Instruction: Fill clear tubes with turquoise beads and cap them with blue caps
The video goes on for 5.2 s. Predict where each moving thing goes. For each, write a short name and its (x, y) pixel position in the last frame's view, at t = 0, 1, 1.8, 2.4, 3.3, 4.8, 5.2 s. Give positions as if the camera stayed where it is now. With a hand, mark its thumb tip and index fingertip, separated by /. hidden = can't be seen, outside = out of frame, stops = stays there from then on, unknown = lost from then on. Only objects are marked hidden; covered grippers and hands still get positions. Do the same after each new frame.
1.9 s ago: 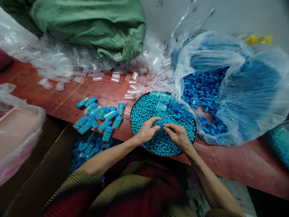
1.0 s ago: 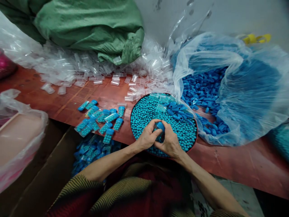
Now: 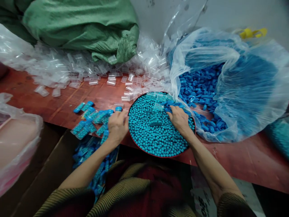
bead-filled tube with blue cap: (135, 126) (99, 120) stops
bead-filled tube with blue cap: (155, 122) (156, 122) (156, 123) (157, 126) (156, 129) (155, 129) (152, 129)
left hand: (128, 117)/(128, 113) (154, 123)/(154, 122) (158, 127)/(158, 116) (158, 128)/(159, 120) (159, 129)/(159, 124) (159, 127)/(156, 121) (154, 127)/(153, 124)
right hand: (169, 112)/(169, 109) (165, 124)/(159, 120) (162, 124)/(158, 123) (163, 127)/(160, 124) (162, 133)/(159, 127) (152, 139)/(161, 116) (146, 138)/(152, 121)

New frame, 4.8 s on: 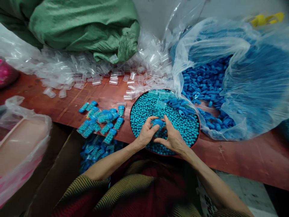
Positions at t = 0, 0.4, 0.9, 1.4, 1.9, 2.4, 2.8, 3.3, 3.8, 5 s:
bead-filled tube with blue cap: (157, 127) (154, 128) (114, 113) (112, 121) stops
bead-filled tube with blue cap: hidden hidden hidden hidden (160, 117) (158, 119) (160, 120) (160, 122) (160, 124) (133, 116)
blue cap: hidden hidden hidden hidden (169, 117) (166, 122) (163, 119) (161, 121) (160, 123) (135, 114)
left hand: (161, 125)/(158, 119) (156, 125)/(155, 122) (120, 112)/(118, 105) (158, 119)/(158, 112) (159, 120)/(159, 117) (157, 118)/(159, 118) (163, 124)/(163, 114) (163, 124)/(163, 118) (162, 128)/(163, 119) (135, 118)/(136, 111)
right hand: (154, 137)/(163, 114) (148, 137)/(153, 119) (180, 115)/(179, 112) (177, 117)/(172, 116) (170, 119)/(169, 117) (168, 121)/(164, 119) (164, 119)/(164, 121) (165, 126)/(161, 124) (167, 124)/(165, 112) (159, 128)/(158, 119)

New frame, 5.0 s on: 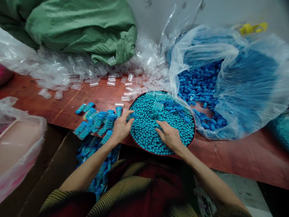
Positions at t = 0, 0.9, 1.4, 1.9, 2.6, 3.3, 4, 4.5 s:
bead-filled tube with blue cap: hidden hidden (155, 116) (153, 121) (157, 122) (158, 122) stops
left hand: (133, 119)/(134, 112) (156, 117)/(156, 113) (156, 117)/(157, 116) (157, 119)/(156, 119) (159, 123)/(161, 119) (159, 124)/(161, 115) (159, 127)/(163, 121) (159, 124)/(161, 120)
right hand: (156, 129)/(156, 120) (169, 112)/(172, 112) (169, 116)/(170, 114) (166, 118)/(165, 113) (165, 123)/(158, 120) (162, 125)/(157, 122) (166, 130)/(158, 123) (164, 128)/(158, 122)

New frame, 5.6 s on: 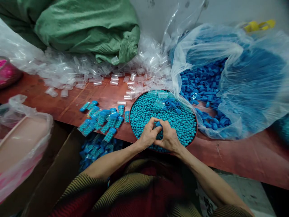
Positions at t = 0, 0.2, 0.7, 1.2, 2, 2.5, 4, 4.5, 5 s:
bead-filled tube with blue cap: (158, 128) (151, 126) (123, 113) stops
bead-filled tube with blue cap: hidden hidden (158, 106) (159, 110) (160, 112) (160, 114) (160, 120) (163, 124) (158, 120)
left hand: (162, 127)/(161, 124) (151, 124)/(153, 120) (143, 111)/(142, 108) (161, 113)/(159, 109) (157, 114)/(158, 113) (162, 117)/(162, 109) (163, 123)/(163, 116) (164, 127)/(164, 121) (161, 121)/(158, 115)
right hand: (151, 135)/(158, 119) (149, 135)/(152, 119) (168, 110)/(167, 107) (168, 119)/(168, 118) (166, 115)/(161, 112) (164, 113)/(164, 116) (165, 123)/(161, 123) (169, 119)/(167, 114) (170, 119)/(169, 110)

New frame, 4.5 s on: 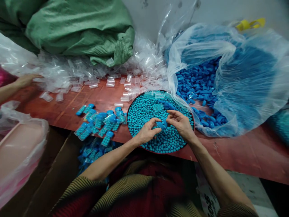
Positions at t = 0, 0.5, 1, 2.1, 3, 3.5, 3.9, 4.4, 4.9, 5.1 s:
bead-filled tube with blue cap: (161, 125) (156, 121) (159, 122) (158, 125) (119, 114) (117, 112) (115, 113) (112, 114) stops
left hand: (161, 129)/(161, 122) (158, 123)/(156, 117) (160, 127)/(160, 115) (163, 125)/(161, 119) (120, 113)/(120, 108) (123, 118)/(125, 117) (124, 114)/(126, 114) (149, 99)/(151, 91) (150, 107)/(154, 106) (151, 113)/(154, 111)
right hand: (166, 120)/(164, 115) (167, 120)/(166, 111) (163, 124)/(161, 114) (151, 137)/(160, 113) (157, 129)/(159, 116) (160, 128)/(158, 121) (159, 111)/(157, 106) (154, 118)/(154, 115) (159, 99)/(157, 96) (160, 103)/(159, 100)

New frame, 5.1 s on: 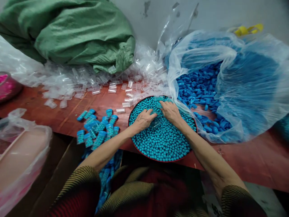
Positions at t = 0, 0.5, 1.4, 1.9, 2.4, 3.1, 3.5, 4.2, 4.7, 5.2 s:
clear tube: (156, 125) (156, 126) (155, 129) (151, 136) (152, 132) (154, 129) (154, 130) (150, 127) (155, 129) (153, 130)
left hand: (152, 118)/(156, 117) (150, 123)/(155, 115) (156, 133)/(157, 127) (154, 140)/(157, 133) (152, 138)/(154, 131) (156, 135)/(156, 126) (157, 136)/(155, 120) (156, 139)/(155, 128) (157, 138)/(155, 119) (156, 138)/(155, 124)
right hand: (162, 108)/(160, 105) (167, 127)/(164, 121) (161, 128)/(158, 127) (163, 127)/(159, 124) (156, 126)/(152, 120) (158, 123)/(155, 116) (160, 129)/(157, 124) (153, 116)/(147, 113) (157, 120)/(152, 119) (156, 103)/(157, 100)

